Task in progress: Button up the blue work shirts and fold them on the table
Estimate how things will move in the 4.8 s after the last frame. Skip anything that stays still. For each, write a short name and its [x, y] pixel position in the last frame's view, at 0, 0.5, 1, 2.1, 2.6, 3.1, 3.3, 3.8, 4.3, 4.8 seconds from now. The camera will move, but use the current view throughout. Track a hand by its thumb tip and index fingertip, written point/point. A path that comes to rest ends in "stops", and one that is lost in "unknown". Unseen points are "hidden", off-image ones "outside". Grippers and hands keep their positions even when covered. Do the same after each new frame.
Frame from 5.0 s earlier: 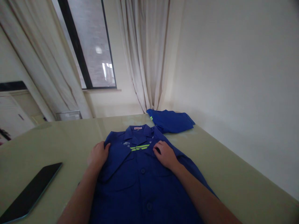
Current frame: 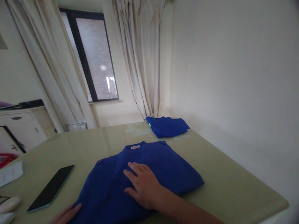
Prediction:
blue work shirt with reflective stripes: [143, 174] [154, 169] [161, 165] [170, 181] [172, 189] [186, 172] [195, 162] [162, 111] [166, 123] [166, 123]
right hand: [123, 196]/[123, 173] [141, 148]/[134, 151] [169, 155]/[166, 143] [161, 221]/[151, 213] unknown

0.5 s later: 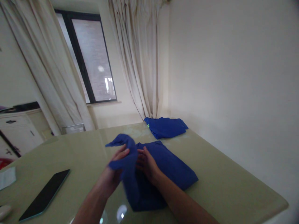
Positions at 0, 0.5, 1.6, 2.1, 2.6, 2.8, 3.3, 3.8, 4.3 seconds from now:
blue work shirt with reflective stripes: [152, 171] [160, 167] [169, 183] [171, 191] [185, 175] [194, 164] [160, 112] [165, 124] [165, 124]
left hand: [126, 151]/[128, 147] [155, 196]/[165, 173] [149, 169]/[153, 163] [146, 170]/[148, 173] [131, 158]/[135, 163] [134, 160]/[137, 165] [132, 159]/[136, 165] [134, 160]/[133, 168] [142, 168]/[136, 180]
right hand: [138, 150]/[132, 153] [168, 156]/[165, 144] outside/[149, 218] unknown

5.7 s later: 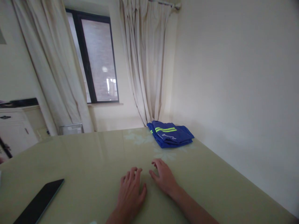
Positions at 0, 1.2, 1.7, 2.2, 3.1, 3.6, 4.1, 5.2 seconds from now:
blue work shirt with reflective stripes: [172, 133] [171, 132] [172, 133] [166, 154] [147, 190] [138, 183] [131, 178] [144, 197]
left hand: [142, 183]/[142, 170] [148, 185]/[147, 174] [157, 201]/[156, 195] [133, 167]/[144, 169] [151, 194]/[151, 177] unknown
right hand: [152, 171]/[151, 164] [165, 144]/[165, 139] [167, 142]/[165, 142] [168, 162]/[163, 162] [161, 147]/[161, 142] [170, 148]/[165, 155] [159, 170]/[159, 161] [177, 153]/[174, 157]

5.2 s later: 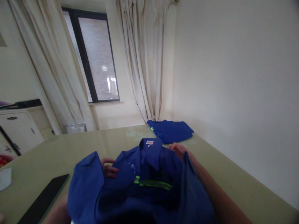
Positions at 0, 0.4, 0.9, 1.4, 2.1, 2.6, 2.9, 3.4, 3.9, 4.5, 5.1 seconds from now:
blue work shirt with reflective stripes: [143, 190] [142, 194] [139, 190] [139, 182] [139, 185] [141, 172] [139, 173] [135, 172] [136, 162] stops
right hand: [176, 148]/[173, 153] [155, 195]/[146, 168] [152, 145]/[145, 146] [151, 159]/[152, 149] [163, 155]/[161, 148] [151, 176]/[151, 161] [148, 172]/[148, 159] [145, 168]/[145, 168] [138, 189]/[139, 171] [141, 193]/[140, 185] [141, 180]/[142, 183]

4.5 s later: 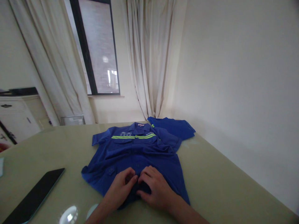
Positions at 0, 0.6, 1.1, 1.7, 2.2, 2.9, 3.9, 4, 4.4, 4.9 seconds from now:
blue work shirt with reflective stripes: [136, 161] [138, 160] [139, 162] [138, 170] [138, 170] [139, 169] [138, 169] [138, 169] [138, 174] [137, 174]
left hand: [137, 175]/[135, 180] [142, 173]/[142, 176] [144, 174]/[143, 177] [139, 179]/[136, 196] [138, 176]/[137, 175] [141, 173]/[138, 176] [141, 173]/[140, 179] [138, 174]/[139, 180] [128, 212]/[133, 200] [139, 169]/[138, 171]
right hand: [140, 191]/[139, 184] [140, 179]/[141, 182] [144, 176]/[145, 181] [141, 192]/[139, 186] [140, 183]/[140, 184] [141, 178]/[140, 180] [141, 178]/[140, 170] [139, 183]/[135, 168] [141, 181]/[135, 175] [140, 174]/[140, 176]

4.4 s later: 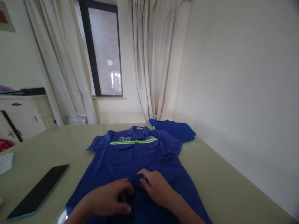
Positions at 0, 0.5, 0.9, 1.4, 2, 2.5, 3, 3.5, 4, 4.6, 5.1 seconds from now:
blue work shirt with reflective stripes: [138, 173] [138, 174] [137, 171] [138, 171] [137, 174] [136, 178] [137, 175] [138, 178] [137, 180] [140, 182] [139, 179]
left hand: [128, 209]/[133, 197] [140, 169]/[138, 171] [141, 169]/[137, 173] [140, 169]/[141, 173] [137, 174]/[140, 164] [131, 169]/[133, 172] [134, 158]/[136, 160] [134, 162]/[139, 157] [135, 170]/[138, 166] [141, 199]/[144, 188] [134, 155]/[135, 156]
right hand: [141, 180]/[136, 174] [140, 174]/[140, 176] [141, 173]/[138, 174] [142, 172]/[142, 174] [143, 171]/[137, 163] [138, 166]/[137, 163] [139, 161]/[138, 163] [143, 156]/[142, 155] [142, 169]/[139, 168] [139, 157]/[138, 155] [139, 156]/[138, 157]

